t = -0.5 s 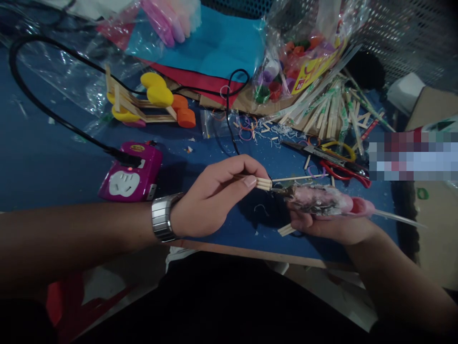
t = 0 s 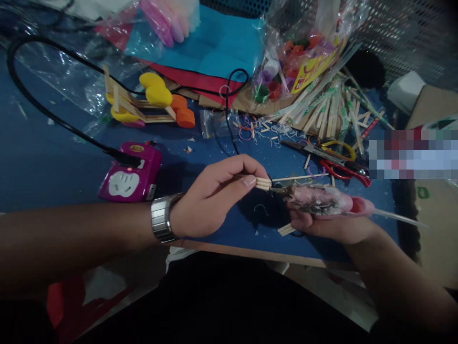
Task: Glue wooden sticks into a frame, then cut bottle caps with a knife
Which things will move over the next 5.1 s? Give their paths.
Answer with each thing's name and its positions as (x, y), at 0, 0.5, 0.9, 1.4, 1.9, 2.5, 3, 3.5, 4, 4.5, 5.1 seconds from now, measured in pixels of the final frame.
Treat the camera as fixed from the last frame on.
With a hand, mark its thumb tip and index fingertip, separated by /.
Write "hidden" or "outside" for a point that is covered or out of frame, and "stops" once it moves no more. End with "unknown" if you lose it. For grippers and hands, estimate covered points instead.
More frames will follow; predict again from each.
pink hot glue gun: (326, 202) (326, 202) (326, 202) (323, 202) (345, 177) (341, 172) (329, 174) stops
flat strip of joined wooden sticks: (258, 183) (258, 183) (256, 182) (256, 181) (254, 179) (262, 193) (265, 202) (266, 205) stops
flat strip of joined wooden sticks: (288, 228) (288, 228) (288, 229) (287, 226) (296, 204) (293, 201) (288, 206) stops
left hand: (260, 177)/(267, 186) (260, 177)/(267, 186) (259, 177)/(267, 185) (257, 177)/(264, 185) (251, 175)/(256, 182) (265, 191)/(264, 198) (271, 203)/(268, 207) (273, 207)/(270, 209) (274, 208)/(270, 210) (275, 210)/(271, 212) (275, 215)/(270, 211)
right hand: (287, 221)/(291, 221) (288, 222)/(284, 215) (289, 222)/(287, 216) (288, 221)/(275, 198) (304, 203)/(313, 196) (300, 198)/(305, 185) (294, 204)/(300, 193) (292, 204)/(298, 194) (290, 204)/(298, 196) (288, 203)/(297, 198) (289, 200)/(301, 197)

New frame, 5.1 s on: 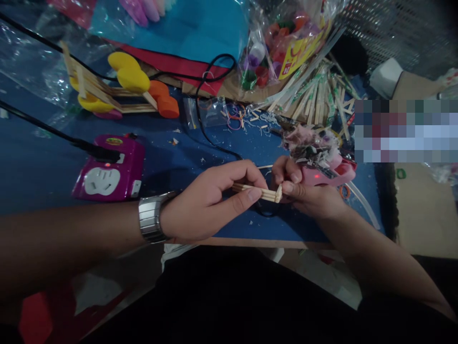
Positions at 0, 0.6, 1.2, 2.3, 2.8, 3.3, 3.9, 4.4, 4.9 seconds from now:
left hand: (268, 201)/(262, 198) (268, 201)/(262, 198) (268, 190)/(262, 198) (267, 191)/(264, 197) (269, 194)/(263, 197) (268, 193)/(263, 197) stops

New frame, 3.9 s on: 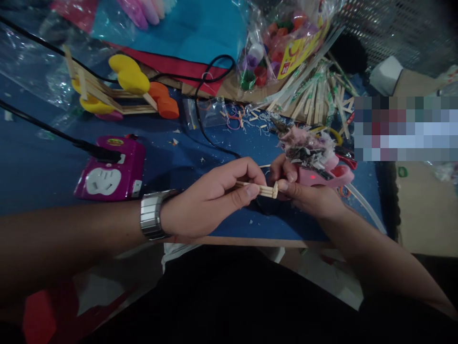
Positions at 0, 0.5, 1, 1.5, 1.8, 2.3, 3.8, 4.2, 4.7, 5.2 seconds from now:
flat strip of joined wooden sticks: (258, 189) (258, 190) (257, 189) (257, 188) (257, 188) (258, 189) (257, 190) (257, 189) (257, 189) (249, 182)
left hand: (267, 191)/(262, 196) (266, 191)/(261, 196) (266, 189)/(261, 196) (265, 187)/(260, 194) (265, 187)/(260, 194) (264, 189)/(260, 196) (266, 189)/(260, 196) (268, 189)/(260, 196) (264, 187)/(259, 194) (269, 208)/(263, 166)

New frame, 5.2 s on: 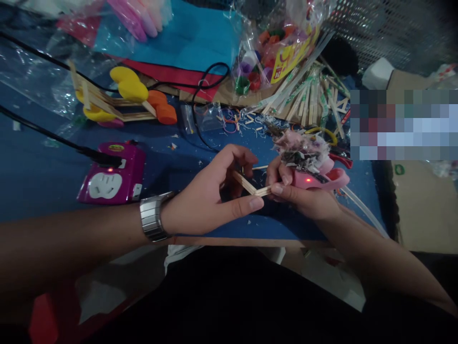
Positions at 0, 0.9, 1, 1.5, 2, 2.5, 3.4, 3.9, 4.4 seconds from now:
pink hot glue gun: (310, 165) (317, 167) (317, 168) (315, 168) (315, 168) (315, 168) (311, 149) (317, 145) (310, 144)
flat strip of joined wooden sticks: (244, 183) (253, 163) (254, 164) (253, 164) (253, 165) (253, 165) (258, 174) (259, 175) (261, 181)
flat strip of joined wooden sticks: (266, 191) (271, 184) (272, 185) (271, 186) (272, 187) (272, 186) (277, 197) (277, 198) (278, 205)
left hand: (264, 207)/(258, 166) (257, 192)/(254, 141) (257, 193)/(255, 141) (261, 195)/(256, 143) (260, 195)/(255, 144) (260, 196)/(256, 143) (263, 207)/(266, 151) (260, 208)/(266, 151) (262, 215)/(271, 160)
right hand: (269, 187)/(287, 187) (267, 189)/(289, 189) (267, 190)/(289, 190) (267, 195)/(288, 192) (266, 197)/(287, 192) (268, 197)/(288, 191) (276, 176)/(282, 156) (278, 179)/(284, 147) (273, 182)/(276, 149)

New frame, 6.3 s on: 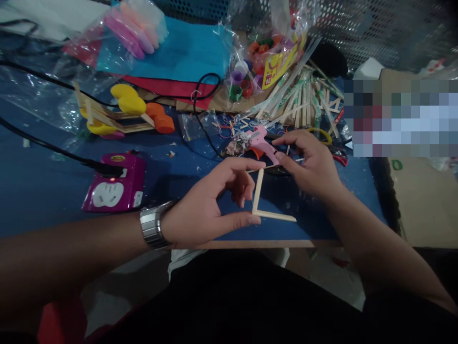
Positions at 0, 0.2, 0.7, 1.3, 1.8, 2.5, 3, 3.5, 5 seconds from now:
flat strip of joined wooden sticks: (258, 191) (253, 180) (253, 179) (257, 187) (251, 175) (248, 170) (261, 158) (244, 177) (254, 164)
flat strip of joined wooden sticks: (276, 216) (272, 202) (272, 200) (275, 211) (273, 198) (270, 192) (275, 189) (263, 199) (251, 194)
left hand: (260, 228)/(271, 167) (260, 218)/(264, 159) (262, 220)/(264, 159) (260, 224)/(269, 165) (257, 209)/(261, 155) (260, 206)/(254, 147) (260, 191)/(249, 175) (265, 198)/(250, 208) (262, 186)/(237, 198)
right hand: (275, 152)/(273, 145) (283, 155)/(272, 153) (285, 207)/(270, 183) (281, 180)/(268, 173) (276, 215)/(272, 188) (265, 199)/(271, 193) (270, 193)/(274, 192) (262, 202)/(262, 205) (274, 198)/(257, 195)

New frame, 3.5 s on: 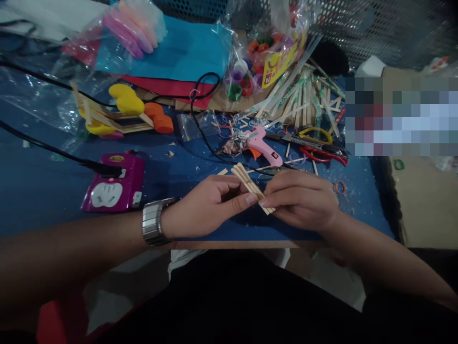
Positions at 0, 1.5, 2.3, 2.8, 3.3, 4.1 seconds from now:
flat strip of joined wooden sticks: (243, 177) (253, 164) (236, 145) (234, 145) (252, 162) (253, 166)
flat strip of joined wooden sticks: (263, 200) (250, 194) (242, 177) (243, 179) (250, 194) (252, 195)
left hand: (265, 198)/(249, 208) (261, 187)/(236, 198) (244, 164)/(227, 182) (247, 166)/(230, 183) (260, 187)/(239, 196) (261, 187)/(236, 199)
right hand: (261, 203)/(262, 205) (273, 199)/(256, 195) (290, 195)/(274, 194) (279, 186)/(267, 174) (272, 187)/(253, 180) (269, 189)/(250, 178)

